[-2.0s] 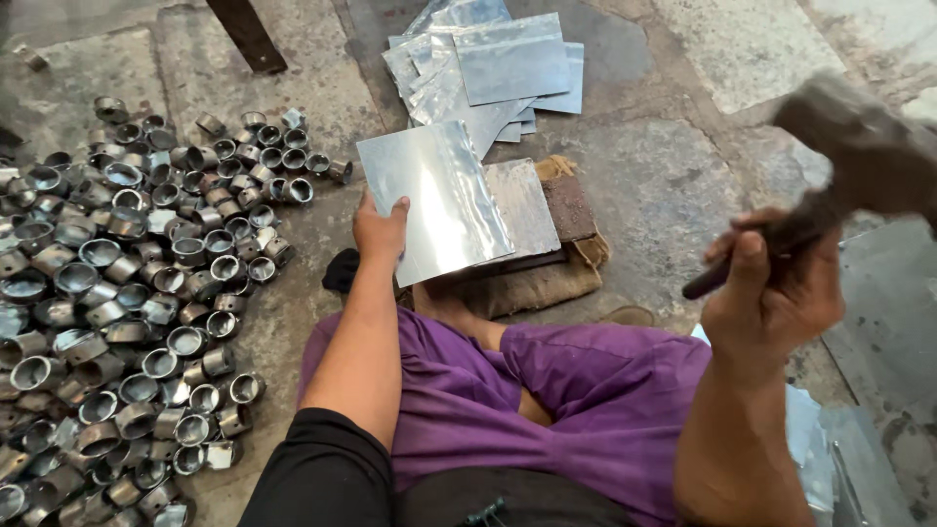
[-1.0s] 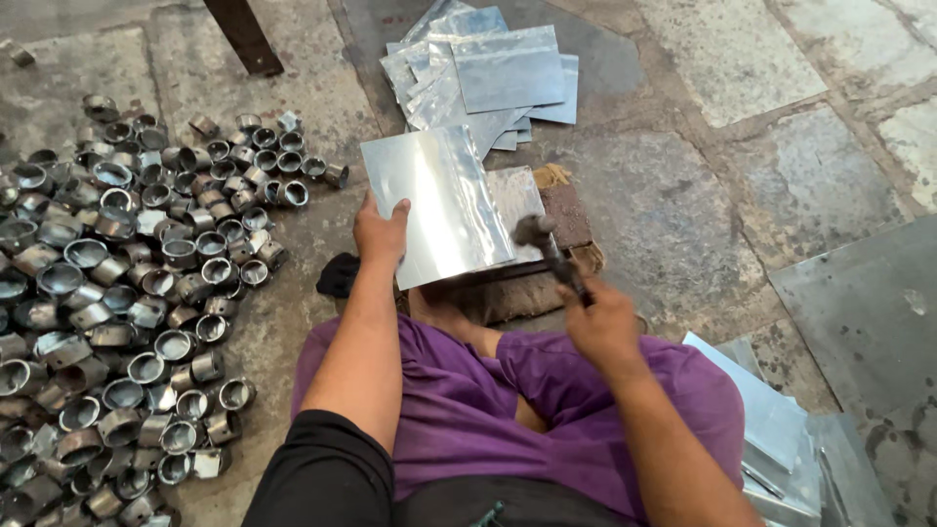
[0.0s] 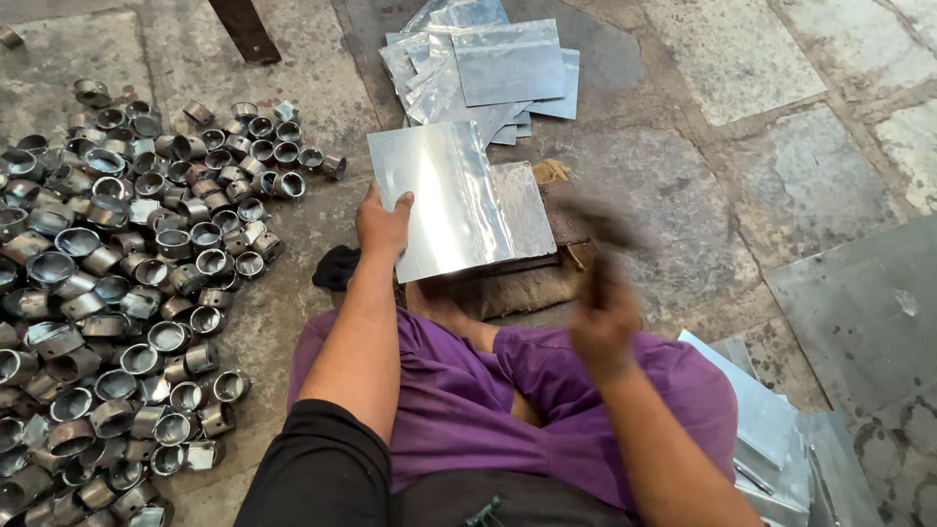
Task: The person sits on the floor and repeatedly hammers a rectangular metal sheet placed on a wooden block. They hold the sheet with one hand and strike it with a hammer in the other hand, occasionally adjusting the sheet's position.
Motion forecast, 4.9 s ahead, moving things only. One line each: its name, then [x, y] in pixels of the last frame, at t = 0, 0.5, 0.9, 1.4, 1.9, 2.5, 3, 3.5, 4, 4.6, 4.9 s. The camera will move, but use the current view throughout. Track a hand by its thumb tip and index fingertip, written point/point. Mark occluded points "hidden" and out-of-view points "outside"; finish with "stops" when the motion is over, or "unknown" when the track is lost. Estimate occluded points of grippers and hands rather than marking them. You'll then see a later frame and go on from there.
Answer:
shiny rectangular metal sheet: [441, 199] [441, 202] [442, 203] [443, 206] [453, 210] stops
ball-peen hammer: [600, 246] [796, 239] [621, 190] [553, 222] [538, 248] [537, 241] [640, 239] [779, 223] [742, 169] [743, 174] [535, 221]
left hand: [409, 196]/[390, 179] [410, 197]/[393, 183] [411, 198]/[393, 183] [411, 199]/[394, 187] [419, 201]/[400, 183] [417, 200]/[401, 185] [418, 201]/[402, 185] stops
right hand: [595, 278]/[600, 259] [678, 276]/[693, 246] [616, 254]/[629, 225] [564, 269]/[576, 245] [560, 279]/[568, 257] [558, 267]/[570, 247] [604, 273]/[608, 251] [671, 268]/[684, 231] [680, 246]/[689, 210] [676, 246]/[680, 211] [544, 260]/[556, 236]

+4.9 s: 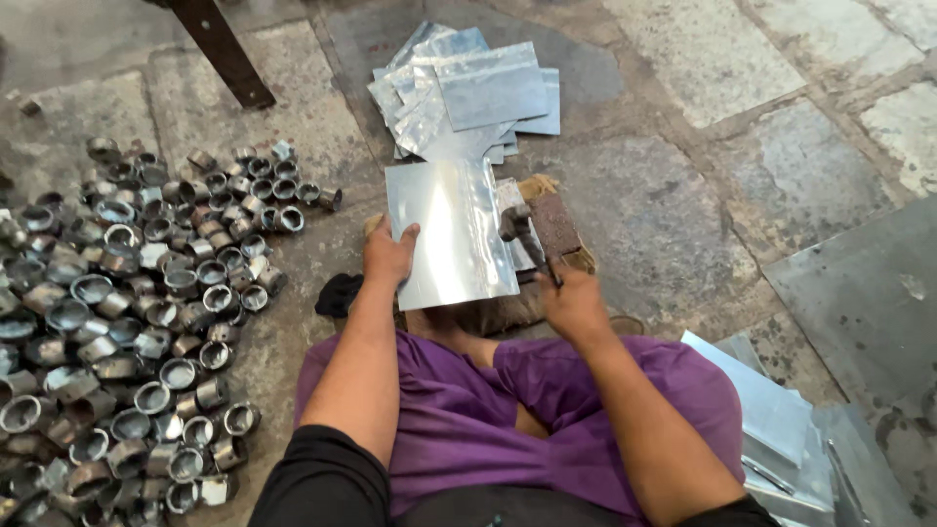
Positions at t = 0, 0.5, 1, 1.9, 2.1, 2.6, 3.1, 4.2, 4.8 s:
shiny rectangular metal sheet: [449, 233] [454, 234] [454, 237] [455, 241] [457, 243] [453, 248] [453, 250] [454, 255] [458, 263]
ball-peen hammer: [527, 234] [571, 239] [757, 239] [564, 198] [788, 169] [636, 147] [567, 189] [535, 230] [536, 236]
left hand: [416, 226]/[403, 214] [420, 229]/[406, 216] [421, 231]/[406, 218] [422, 234]/[404, 216] [425, 235]/[408, 221] [424, 237]/[400, 223] [424, 237]/[389, 213] [423, 241]/[394, 216] [429, 246]/[405, 227]
right hand: [538, 272]/[549, 248] [559, 275]/[568, 251] [645, 275]/[661, 242] [570, 247]/[582, 221] [670, 242]/[667, 222] [625, 226]/[635, 199] [578, 242]/[584, 225] [545, 268]/[555, 246] [550, 274]/[559, 254]

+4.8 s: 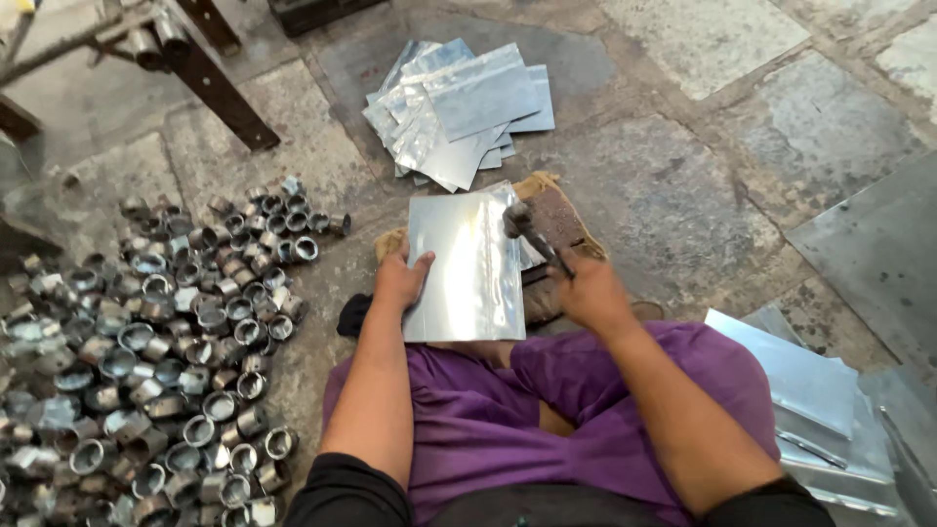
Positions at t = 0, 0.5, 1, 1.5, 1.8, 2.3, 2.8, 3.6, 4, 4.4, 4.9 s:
shiny rectangular metal sheet: [464, 266] [464, 265] [461, 272] [460, 272] [459, 273] [457, 276] [459, 280] stops
ball-peen hammer: [530, 231] [580, 216] [779, 193] [718, 110] [536, 228] [582, 217] [723, 194] [544, 223] [735, 180] [584, 126] [585, 166]
right hand: [549, 268]/[557, 246] [588, 257]/[586, 238] [668, 240]/[676, 202] [666, 213]/[690, 165] [553, 264]/[563, 244] [580, 260]/[585, 235] [639, 248]/[648, 214] [559, 259]/[567, 237] [655, 235]/[666, 195] [600, 208]/[611, 173] [592, 221]/[603, 199]

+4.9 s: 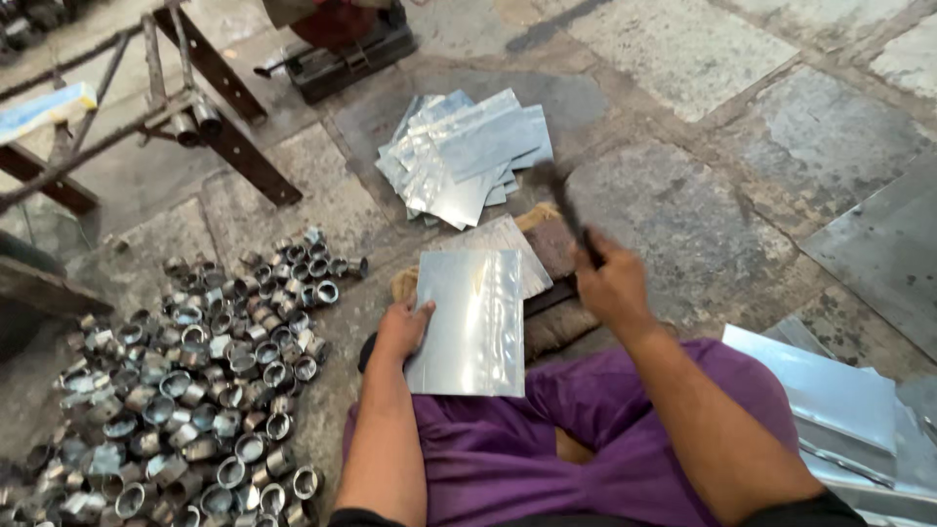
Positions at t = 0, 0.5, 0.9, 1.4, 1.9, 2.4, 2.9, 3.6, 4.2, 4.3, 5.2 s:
shiny rectangular metal sheet: [468, 321] [469, 319] [466, 318] [460, 300] [470, 285] [459, 276] [441, 268] [438, 262] [442, 265] [444, 266] [452, 274]
ball-peen hammer: [564, 202] [533, 227] [551, 240] [572, 267] [570, 267] [564, 259] [635, 238] [520, 275] [541, 259] [593, 233] [528, 274]
left hand: [433, 303]/[415, 293] [434, 302]/[415, 293] [428, 302]/[418, 298] [415, 286]/[423, 287] [412, 293]/[418, 278] [430, 288]/[422, 289] [416, 283]/[401, 276] [416, 280]/[403, 275] [416, 281]/[403, 277] [417, 282]/[406, 275] [422, 286]/[411, 273]
right hand: [576, 252]/[585, 231] [556, 267]/[559, 250] [562, 273]/[572, 259] [572, 279]/[572, 291] [573, 274]/[568, 283] [562, 281]/[569, 276] [596, 289]/[604, 261] [546, 308]/[548, 282] [562, 309]/[570, 282] [582, 294]/[592, 268] [549, 312]/[552, 285]

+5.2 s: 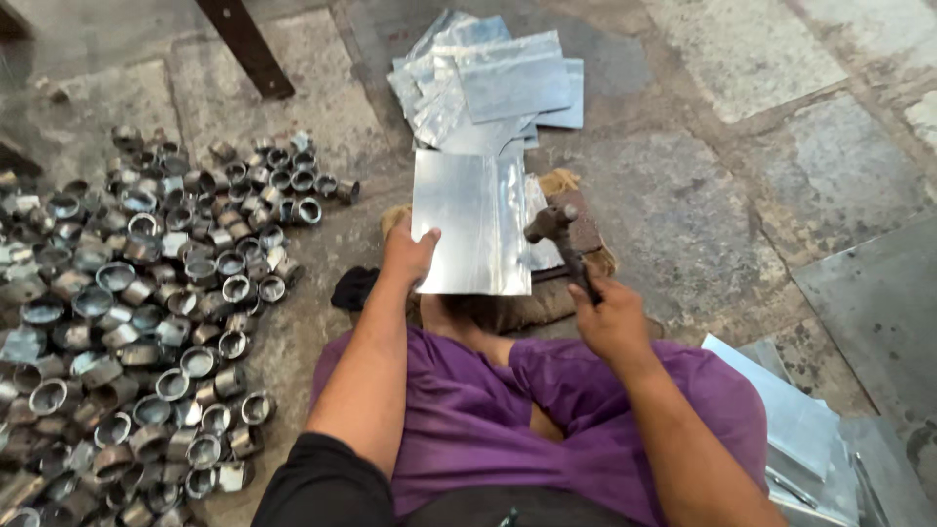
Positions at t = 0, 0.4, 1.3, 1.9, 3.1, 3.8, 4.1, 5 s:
shiny rectangular metal sheet: [470, 222] [470, 224] [472, 231] [469, 231] [471, 236] [467, 245] [465, 251] [467, 258]
ball-peen hammer: [562, 242] [683, 246] [617, 214] [632, 199] [690, 180] [676, 212] [571, 221] [661, 213]
right hand: [574, 286]/[585, 259] [641, 273]/[651, 259] [615, 274]/[632, 245] [626, 264]/[642, 235] [650, 250]/[657, 233] [629, 260]/[634, 253] [574, 262]/[591, 238] [625, 260]/[627, 247]

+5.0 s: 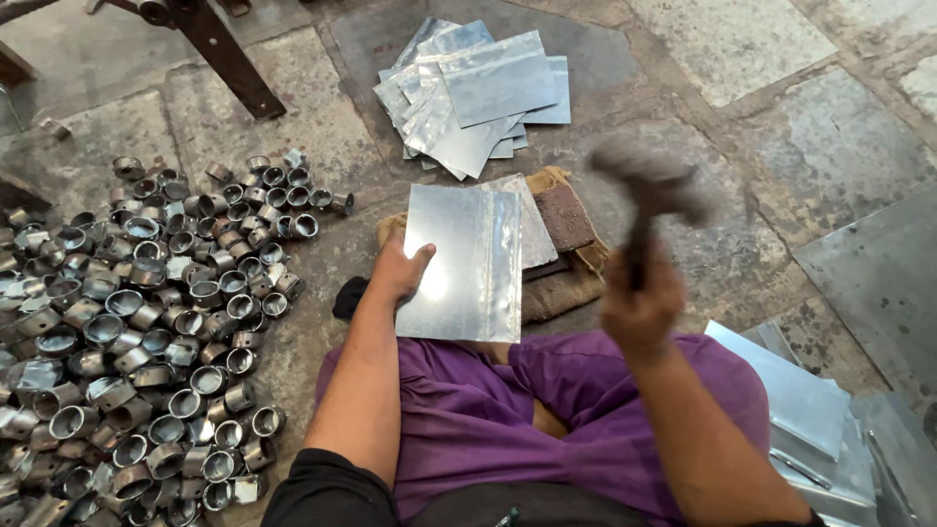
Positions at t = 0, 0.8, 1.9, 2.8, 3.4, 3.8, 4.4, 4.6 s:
ball-peen hammer: [646, 208] [564, 215] [571, 209] [674, 186] [550, 210] [553, 209] [568, 204] [560, 224]
right hand: [613, 257]/[614, 244] [573, 262]/[585, 241] [580, 252]/[594, 235] [617, 234]/[626, 217] [570, 239]/[573, 226] [568, 248]/[581, 224] [574, 256]/[586, 235] [568, 268]/[575, 246]

